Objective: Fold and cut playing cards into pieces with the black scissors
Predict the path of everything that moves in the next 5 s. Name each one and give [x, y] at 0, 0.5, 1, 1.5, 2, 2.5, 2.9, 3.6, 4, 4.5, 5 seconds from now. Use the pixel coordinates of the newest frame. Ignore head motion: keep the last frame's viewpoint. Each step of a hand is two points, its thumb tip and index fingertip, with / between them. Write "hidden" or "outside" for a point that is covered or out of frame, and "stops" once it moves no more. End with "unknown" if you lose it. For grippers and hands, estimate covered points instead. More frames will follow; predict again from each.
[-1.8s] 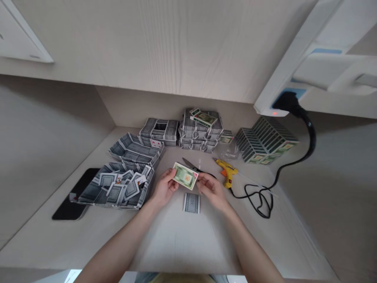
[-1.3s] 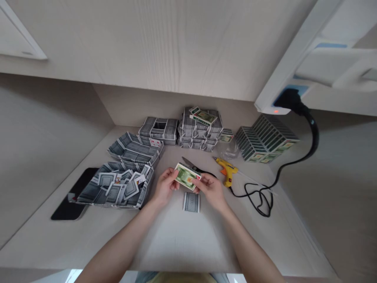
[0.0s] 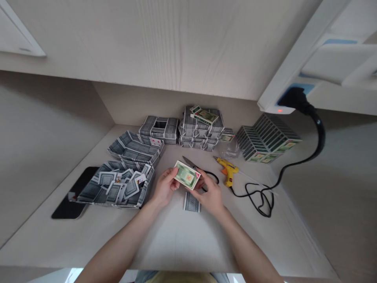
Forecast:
green playing card box: [187, 175] [186, 175] [186, 176] [189, 176] [188, 177] [185, 177] [185, 178] [176, 176] [181, 177] stops
clear plastic wrapper: hidden hidden hidden hidden hidden hidden hidden [212, 164] [179, 125] [154, 108] hidden
right hand: [190, 188]/[196, 170] [191, 188]/[197, 171] [190, 190]/[198, 169] [195, 192]/[198, 170] [195, 194]/[197, 171] [192, 182]/[192, 176] [194, 185]/[196, 184] [211, 162]/[212, 169] [176, 121]/[178, 127] [154, 105]/[151, 112] [160, 113]/[155, 113]

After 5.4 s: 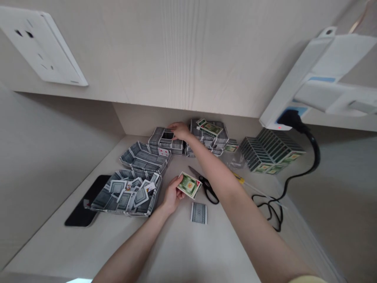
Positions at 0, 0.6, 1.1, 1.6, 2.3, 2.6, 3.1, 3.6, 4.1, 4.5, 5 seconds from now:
green playing card box: [189, 186] [188, 183] [195, 187] [194, 188] [195, 187] [199, 187] [200, 194] [203, 187] [206, 189] [205, 191] [208, 186]
left hand: [184, 178]/[183, 180] [183, 176]/[183, 180] [191, 184]/[189, 184] [190, 187]/[187, 188] [190, 187]/[187, 186] [194, 195]/[190, 190] [199, 205]/[201, 188] [199, 203]/[203, 187] [195, 192]/[193, 185] [197, 194]/[193, 189] [193, 192]/[192, 190]
right hand: [171, 132]/[167, 129] [201, 175]/[198, 179] [201, 188]/[200, 190] [201, 189]/[201, 192] [203, 187]/[202, 189] [206, 185]/[209, 185] [204, 187]/[202, 191] [204, 194]/[204, 184] [207, 197]/[207, 186] [209, 195]/[207, 186] [211, 183]/[207, 180]

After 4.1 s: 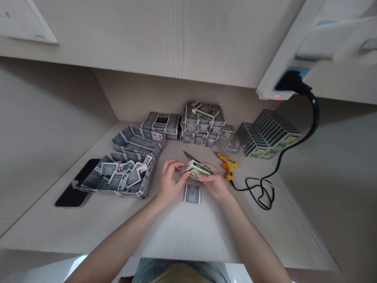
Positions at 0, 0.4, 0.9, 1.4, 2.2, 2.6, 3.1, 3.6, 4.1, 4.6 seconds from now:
green playing card box: [198, 170] [198, 172] [200, 168] [199, 164] [201, 177] [198, 173] [198, 174] [200, 176] [200, 175] [202, 178]
left hand: [187, 173]/[185, 166] [189, 175]/[185, 170] [185, 173]/[184, 172] [194, 182]/[192, 163] [188, 172]/[190, 169] [188, 174]/[187, 168] [187, 173]/[187, 166] [189, 175]/[190, 173] [186, 179]/[189, 171] [189, 175]/[193, 172]
right hand: [199, 177]/[199, 167] [201, 175]/[199, 167] [204, 164]/[200, 162] [202, 165]/[201, 162] [202, 164]/[198, 176] [202, 167]/[197, 170] [202, 168]/[197, 165] [203, 168]/[197, 167] [203, 167]/[199, 164] [204, 169]/[199, 168]

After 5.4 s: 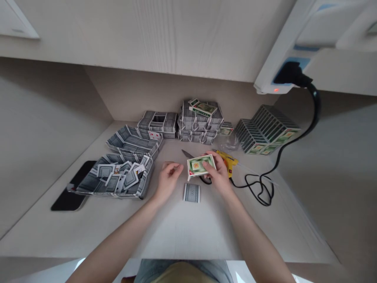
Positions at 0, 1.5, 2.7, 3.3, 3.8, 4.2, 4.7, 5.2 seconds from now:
green playing card box: [201, 165] [209, 162] [209, 166] [233, 158] [201, 161] [200, 160] [200, 156] [209, 106]
right hand: [205, 163]/[208, 154] [220, 156]/[219, 151] [218, 159]/[216, 153] [239, 152]/[234, 151] [208, 159]/[206, 160] [208, 158]/[206, 162] [211, 156]/[209, 155] [208, 109]/[222, 102]

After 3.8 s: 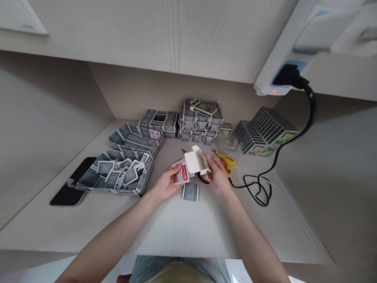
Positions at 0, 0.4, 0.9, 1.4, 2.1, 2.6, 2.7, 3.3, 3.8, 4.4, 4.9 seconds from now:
green playing card box: [200, 160] [199, 159] [200, 155] [209, 106] stops
black scissors: [199, 173] [199, 173] [199, 173] [199, 173] [199, 173] [198, 156] [198, 160] stops
deck of playing cards: [181, 172] [182, 173] [183, 172] [182, 167] [184, 169] [185, 168] [186, 169] [188, 168] [185, 171] [178, 164] [172, 158]
joker playing card: hidden hidden hidden hidden hidden hidden hidden hidden [186, 171] [176, 159] [183, 157]
left hand: [181, 166]/[183, 163] [182, 167]/[184, 165] [183, 167]/[183, 161] [181, 164]/[183, 161] [183, 170]/[178, 160] [185, 174]/[188, 166] [185, 175]/[188, 167] [180, 173]/[183, 160] [181, 178]/[184, 162] [177, 168]/[171, 158] [182, 168]/[176, 153]
right hand: [208, 158]/[205, 159] [208, 157]/[206, 161] [210, 155]/[209, 154] [209, 109]/[222, 102] [185, 178]/[189, 163] [190, 176]/[187, 164] [191, 176]/[187, 164] [197, 168]/[201, 170] [202, 162]/[201, 163] [204, 161]/[204, 164] [202, 161]/[196, 163]

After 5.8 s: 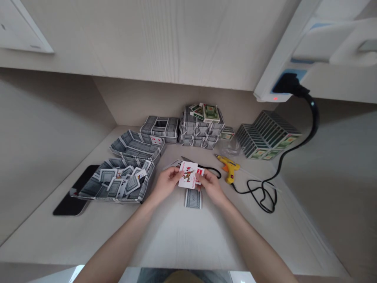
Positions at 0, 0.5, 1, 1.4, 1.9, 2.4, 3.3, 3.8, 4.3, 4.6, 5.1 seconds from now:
red printed card: [199, 174] [191, 175] [191, 176] [191, 176] [192, 175] [192, 174] [178, 166] [179, 170] [179, 170] [179, 170] hidden
joker playing card: [188, 175] [190, 176] [190, 177] [190, 177] [190, 177] [193, 176] [204, 168] [195, 176] [192, 176] stops
left hand: [185, 171]/[184, 175] [183, 170]/[185, 175] [187, 175]/[186, 177] [186, 175]/[186, 178] [187, 176]/[186, 179] [184, 173]/[189, 170] [173, 167]/[167, 156] [192, 191]/[187, 162] [192, 189]/[186, 161] [191, 184]/[186, 163] [189, 176]/[187, 169]
right hand: [196, 175]/[194, 175] [195, 176]/[193, 176] [195, 177]/[194, 176] [194, 177]/[192, 174] [195, 177]/[193, 175] [198, 175]/[196, 174] [207, 167]/[211, 163] [200, 175]/[200, 165] [199, 180]/[196, 165] [195, 189]/[195, 166] [193, 180]/[196, 175]

